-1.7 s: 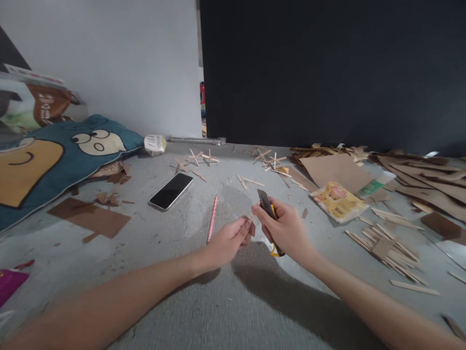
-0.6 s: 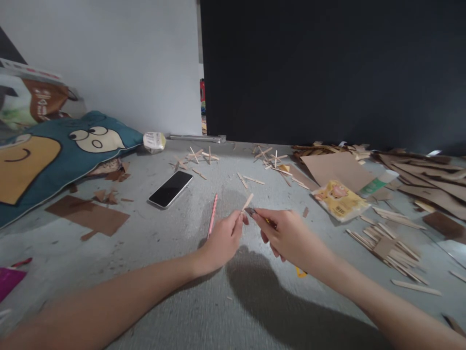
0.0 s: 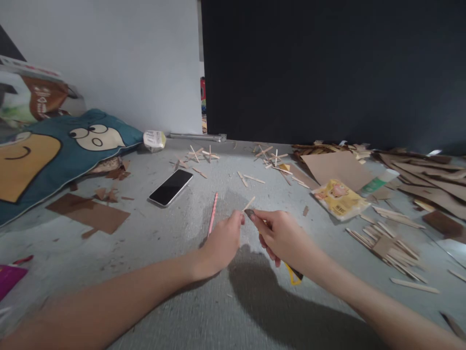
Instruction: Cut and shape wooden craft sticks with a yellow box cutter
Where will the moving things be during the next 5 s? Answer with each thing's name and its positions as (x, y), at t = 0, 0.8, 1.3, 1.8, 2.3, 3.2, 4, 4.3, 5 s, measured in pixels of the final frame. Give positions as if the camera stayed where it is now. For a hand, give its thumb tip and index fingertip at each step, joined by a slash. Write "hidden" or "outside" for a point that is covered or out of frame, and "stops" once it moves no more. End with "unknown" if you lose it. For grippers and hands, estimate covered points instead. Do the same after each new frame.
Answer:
yellow and black box cutter: (278, 251) (274, 247) (281, 241) (270, 241) (270, 242) (273, 238) (274, 239) (272, 231) (269, 221)
wooden craft stick: (247, 206) (246, 205) (247, 208) (241, 203) (243, 204) (238, 201) (243, 201) (244, 199) (247, 211)
left hand: (235, 226)/(245, 227) (235, 223)/(245, 224) (235, 227)/(247, 225) (242, 210)/(241, 225) (245, 206)/(239, 224) (243, 202)/(242, 214) (245, 209)/(240, 223) (243, 208)/(246, 218) (250, 215)/(245, 216)
right hand: (249, 219)/(251, 234) (246, 216)/(241, 226) (248, 216)/(245, 227) (245, 212)/(242, 223) (243, 216)/(242, 224) (245, 211)/(242, 218) (244, 215)/(244, 222) (249, 206)/(249, 215) (244, 209)/(248, 220)

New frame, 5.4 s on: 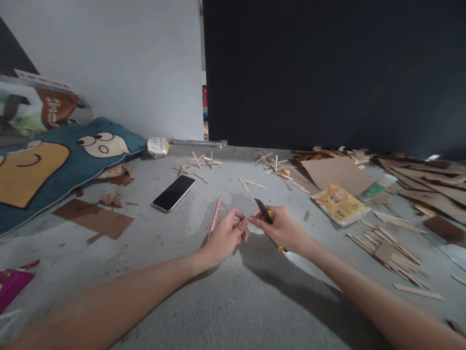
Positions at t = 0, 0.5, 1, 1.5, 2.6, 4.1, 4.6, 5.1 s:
yellow and black box cutter: (269, 222) (272, 218) (271, 222) (272, 224) (271, 227) (261, 232) stops
wooden craft stick: (250, 216) (245, 210) (250, 215) (249, 216) (247, 210) (242, 205) (254, 221) (242, 206)
left hand: (251, 218)/(244, 225) (246, 211)/(240, 218) (249, 216)/(245, 222) (249, 216)/(245, 222) (246, 213)/(247, 221) (243, 212)/(242, 222) (248, 223)/(246, 234) (243, 213)/(241, 223)
right hand: (245, 218)/(248, 227) (250, 213)/(254, 221) (246, 214)/(251, 222) (252, 207)/(258, 223) (250, 214)/(252, 219) (252, 225)/(248, 226) (254, 226)/(249, 226) (251, 224)/(245, 218)

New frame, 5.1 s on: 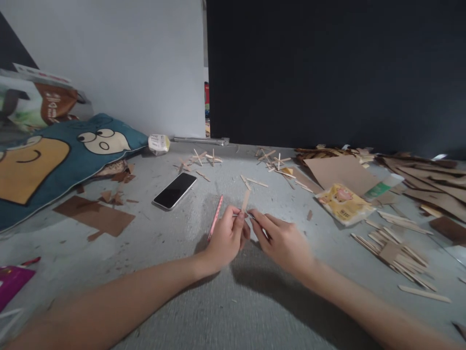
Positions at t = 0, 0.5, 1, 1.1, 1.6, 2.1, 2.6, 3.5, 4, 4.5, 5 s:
yellow and black box cutter: (264, 229) (264, 228) (265, 227) (266, 227) (274, 214) (278, 215) (270, 221) (275, 226) (272, 222) (273, 231) (268, 234)
wooden craft stick: (245, 204) (245, 204) (246, 204) (242, 204) (254, 214) (254, 213) (248, 216) stops
left hand: (245, 212)/(243, 222) (246, 212)/(243, 222) (248, 212)/(244, 222) (246, 209)/(242, 220) (254, 217)/(253, 227) (254, 215)/(252, 227) (249, 212)/(247, 226) (258, 220)/(253, 219) (241, 215)/(240, 225) (243, 216)/(237, 228) (244, 216)/(235, 229)
right hand: (253, 223)/(247, 217) (252, 222)/(249, 220) (254, 222)/(256, 231) (254, 221)/(257, 231) (251, 209)/(257, 220) (258, 210)/(260, 204) (254, 214)/(254, 216) (251, 213)/(254, 226) (270, 227)/(271, 221) (273, 232)/(262, 215) (268, 236)/(258, 218)

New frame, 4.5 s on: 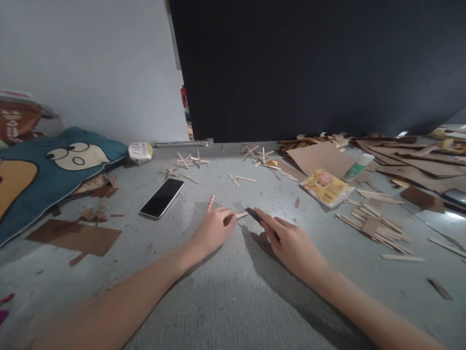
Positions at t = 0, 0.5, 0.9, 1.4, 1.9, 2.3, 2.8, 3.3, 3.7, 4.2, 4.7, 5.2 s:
yellow and black box cutter: (266, 226) (261, 229) (261, 230) (255, 227) (255, 228) (263, 233) (269, 227) (273, 218) (268, 225) (259, 221) stops
wooden craft stick: (242, 215) (241, 213) (242, 213) (242, 214) (242, 215) (243, 214) (238, 211) (248, 220) (235, 214) (242, 207) (251, 215) (253, 217)
left hand: (235, 215)/(230, 228) (236, 215)/(228, 229) (237, 215)/(228, 229) (238, 216)/(234, 231) (238, 218)/(238, 231) (238, 216)/(236, 228) (236, 212)/(236, 218) (246, 220)/(241, 226) (252, 219)/(250, 227) (245, 214)/(245, 230) (247, 215)/(248, 234) (249, 219)/(250, 237)
right hand: (265, 226)/(254, 211) (261, 231)/(249, 214) (264, 232)/(249, 215) (268, 238)/(248, 216) (267, 237)/(249, 218) (259, 230)/(247, 217) (260, 224)/(251, 209) (261, 218)/(264, 226) (257, 224)/(258, 234) (263, 224)/(250, 220) (261, 223)/(246, 215) (261, 225)/(246, 220)

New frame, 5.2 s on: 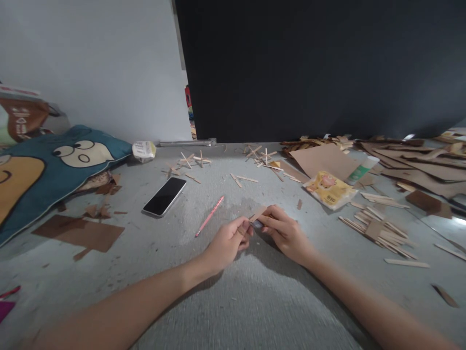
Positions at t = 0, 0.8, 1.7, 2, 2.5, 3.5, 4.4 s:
yellow and black box cutter: (260, 226) (259, 229) (260, 231) (260, 231) (272, 214) (272, 265) (272, 267)
wooden craft stick: (254, 217) (254, 221) (254, 223) (256, 222) (239, 206) (252, 212) (250, 217)
left hand: (250, 219)/(251, 237) (256, 231)/(245, 240) (251, 238)/(253, 245) (251, 237)/(257, 243) (242, 212)/(242, 227) (246, 224)/(252, 234) (247, 225)/(253, 235)
right hand: (262, 225)/(247, 220) (262, 227)/(245, 226) (264, 228)/(245, 227) (262, 228)/(248, 231) (271, 215)/(258, 212) (252, 228)/(258, 251) (252, 229)/(260, 251)

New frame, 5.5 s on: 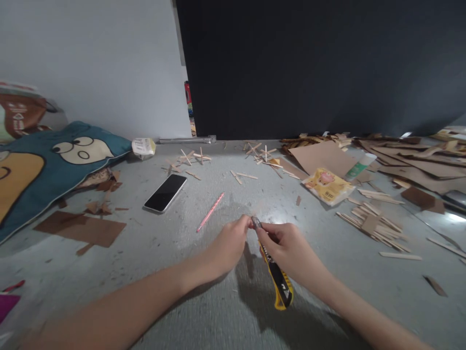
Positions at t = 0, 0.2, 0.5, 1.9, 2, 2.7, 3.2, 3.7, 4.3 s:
yellow and black box cutter: (275, 266) (276, 267) (276, 270) (275, 262) (275, 262) (281, 261) (279, 258) (274, 256) (274, 258)
wooden craft stick: (251, 218) (251, 219) (242, 204) (251, 207) (252, 208) (251, 211) (253, 208) (249, 208) (246, 206)
left hand: (245, 228)/(255, 231) (245, 228)/(255, 231) (241, 218)/(247, 224) (250, 218)/(249, 222) (250, 219)/(250, 223) (249, 217)/(249, 225) (251, 213)/(249, 222) (249, 212)/(247, 219) (248, 211)/(246, 216)
right hand: (253, 229)/(268, 248) (255, 229)/(270, 249) (254, 230)/(270, 251) (254, 228)/(264, 250) (255, 229)/(265, 250) (254, 225)/(258, 244) (255, 223)/(250, 236) (253, 220)/(258, 239) (252, 223)/(256, 242)

